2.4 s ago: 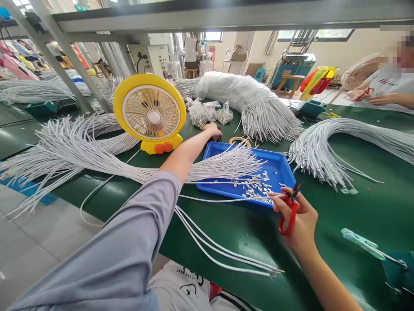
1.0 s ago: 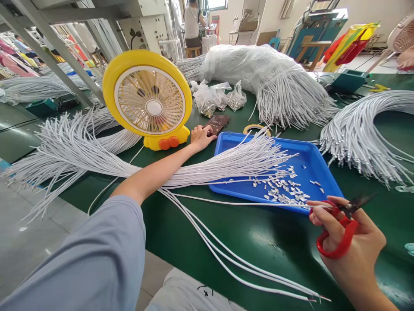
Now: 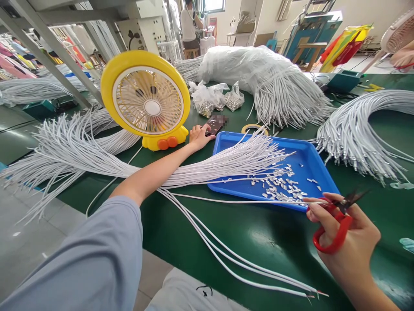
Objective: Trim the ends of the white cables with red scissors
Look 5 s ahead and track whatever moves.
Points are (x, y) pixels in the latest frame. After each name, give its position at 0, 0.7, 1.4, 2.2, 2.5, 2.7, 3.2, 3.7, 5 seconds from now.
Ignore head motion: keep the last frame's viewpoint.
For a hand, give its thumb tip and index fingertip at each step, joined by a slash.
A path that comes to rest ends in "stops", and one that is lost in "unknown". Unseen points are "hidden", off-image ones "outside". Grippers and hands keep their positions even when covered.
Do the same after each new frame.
red-handled scissors: (336, 219) (337, 222) (337, 229) (327, 230) (332, 226) (327, 222) (321, 226) (328, 222) (319, 228)
white cable: (206, 199) (207, 202) (215, 217) (235, 238) (229, 234) (228, 234) (228, 238) (230, 239) (229, 242)
left hand: (214, 136)/(209, 131) (219, 122)/(214, 118) (258, 145)/(261, 138) (303, 232)/(293, 228) (287, 218)/(281, 217) (284, 217)/(282, 219) (292, 219)/(288, 219) (285, 218)/(288, 223) (288, 230)/(285, 227)
right hand: (306, 202)/(318, 195) (309, 206)/(320, 196) (311, 213)/(317, 198) (295, 224)/(304, 204) (299, 215)/(311, 202) (296, 210)/(308, 201) (294, 214)/(305, 203) (296, 214)/(308, 206) (291, 219)/(301, 211)

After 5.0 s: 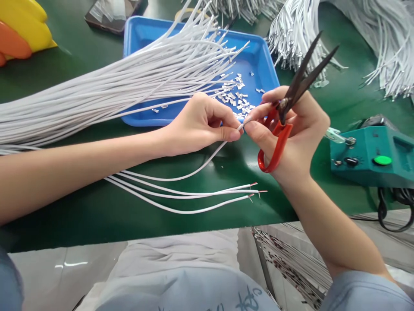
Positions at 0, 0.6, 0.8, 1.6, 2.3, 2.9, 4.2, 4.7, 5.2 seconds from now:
red-handled scissors: (282, 117) (285, 115) (259, 120) (251, 122) (249, 128) (292, 102) (289, 119) (297, 112) (280, 116)
white cable: (168, 180) (154, 172) (149, 168) (152, 163) (156, 164) (150, 170) (159, 202) (154, 191) (155, 187)
left hand: (241, 140)/(238, 137) (241, 108)/(242, 112) (232, 94)/(237, 102) (235, 104)/(238, 113) (242, 111)/(239, 116) (247, 113)/(238, 114) (262, 139)/(243, 140) (247, 134)/(237, 130) (243, 127)/(234, 127)
right hand: (247, 119)/(260, 102) (256, 108)/(263, 92) (238, 120)/(245, 98) (235, 123)/(238, 104) (231, 127)/(230, 112) (258, 104)/(269, 85) (251, 118)/(261, 97) (259, 114)/(276, 89) (249, 115)/(261, 98)

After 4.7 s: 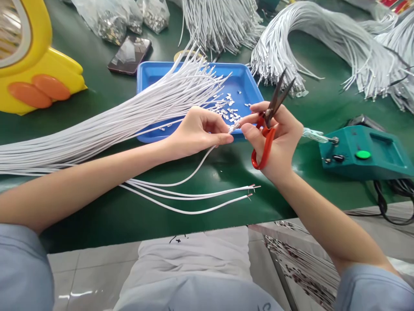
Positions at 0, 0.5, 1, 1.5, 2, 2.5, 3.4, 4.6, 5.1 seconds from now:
red-handled scissors: (267, 124) (258, 127) (269, 115) (270, 111) (278, 109) (281, 108) (281, 108) (268, 123) (257, 128)
white cable: (169, 185) (169, 185) (178, 190) (179, 193) (175, 207) (180, 202) (178, 197) stops
white cable: hidden hidden hidden hidden hidden hidden (169, 141) (175, 168) (169, 164)
left hand: (236, 142)/(228, 139) (233, 137)/(226, 138) (238, 148)/(235, 151) (241, 151)/(239, 154) (256, 161)/(244, 169) (230, 193)/(222, 202) (230, 129)/(227, 136) (234, 143)/(227, 143) (233, 115)/(225, 116)
right hand: (242, 127)/(250, 110) (236, 128)/(242, 115) (251, 111)/(258, 99) (260, 106)/(265, 96) (266, 101)/(272, 94) (267, 101)/(274, 94) (267, 101)/(274, 92) (241, 125)/(252, 106) (236, 127)/(241, 113)

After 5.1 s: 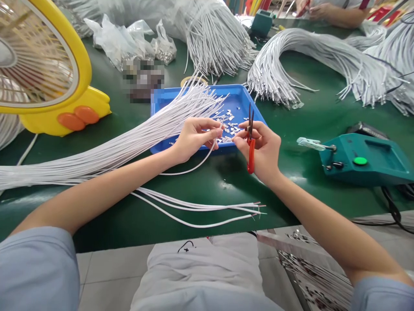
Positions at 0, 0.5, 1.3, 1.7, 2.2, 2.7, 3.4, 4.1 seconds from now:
red-handled scissors: (251, 141) (243, 142) (238, 145) (238, 149) (252, 138) stops
white cable: (178, 174) (177, 175) (177, 175) (177, 176) (181, 179) (185, 183) (182, 184) (178, 182)
left hand: (229, 131)/(224, 131) (230, 133)/(226, 134) (233, 141)/(227, 138) (231, 143)/(229, 142) (228, 139)/(223, 140) (230, 150)/(229, 151) (231, 153)/(230, 152) (232, 152)/(223, 149)
right hand: (234, 140)/(237, 129) (230, 141)/(229, 129) (227, 146)/(223, 135) (225, 150)/(222, 140) (235, 134)/(237, 126) (228, 143)/(234, 132) stops

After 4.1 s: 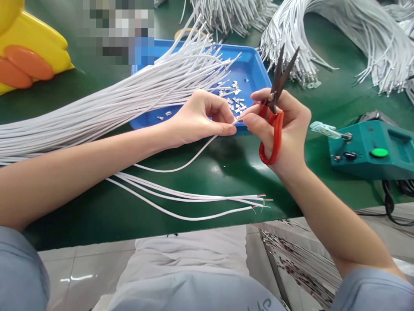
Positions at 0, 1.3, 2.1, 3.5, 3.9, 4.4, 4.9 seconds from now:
red-handled scissors: (273, 111) (289, 96) (298, 95) (286, 111) (282, 111) (266, 118) (251, 123)
white cable: (165, 171) (151, 168) (174, 176) stops
white cable: hidden hidden (148, 96) (175, 171) (172, 173) (168, 173) (168, 173)
left hand: (241, 132)/(229, 127) (232, 168)/(231, 171) (199, 82)/(199, 90) (258, 125)/(244, 129) (245, 130)/(236, 130) (244, 114)/(236, 115) (247, 107)/(235, 114)
right hand: (242, 116)/(250, 100) (271, 90)/(286, 76) (274, 88)/(290, 72) (251, 113)/(266, 95) (247, 113)/(260, 95) (238, 115)/(248, 100) (234, 123)/(232, 105)

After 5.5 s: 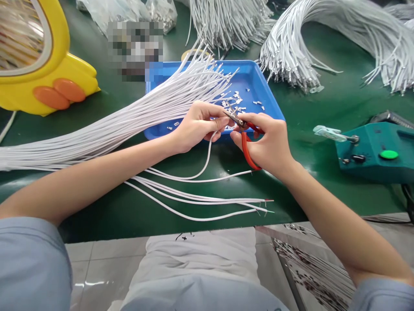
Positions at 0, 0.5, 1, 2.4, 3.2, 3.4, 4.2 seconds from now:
red-handled scissors: (245, 135) (245, 136) (259, 125) (265, 123) stops
left hand: (237, 120)/(234, 129) (236, 124)/(240, 131) (238, 116)/(232, 124) (248, 139)/(240, 143) (241, 144)/(228, 136) (244, 145)/(229, 137) (247, 143)/(238, 142)
right hand: (232, 135)/(229, 121) (231, 137)/(226, 126) (241, 124)/(242, 114) (238, 130)/(249, 113) stops

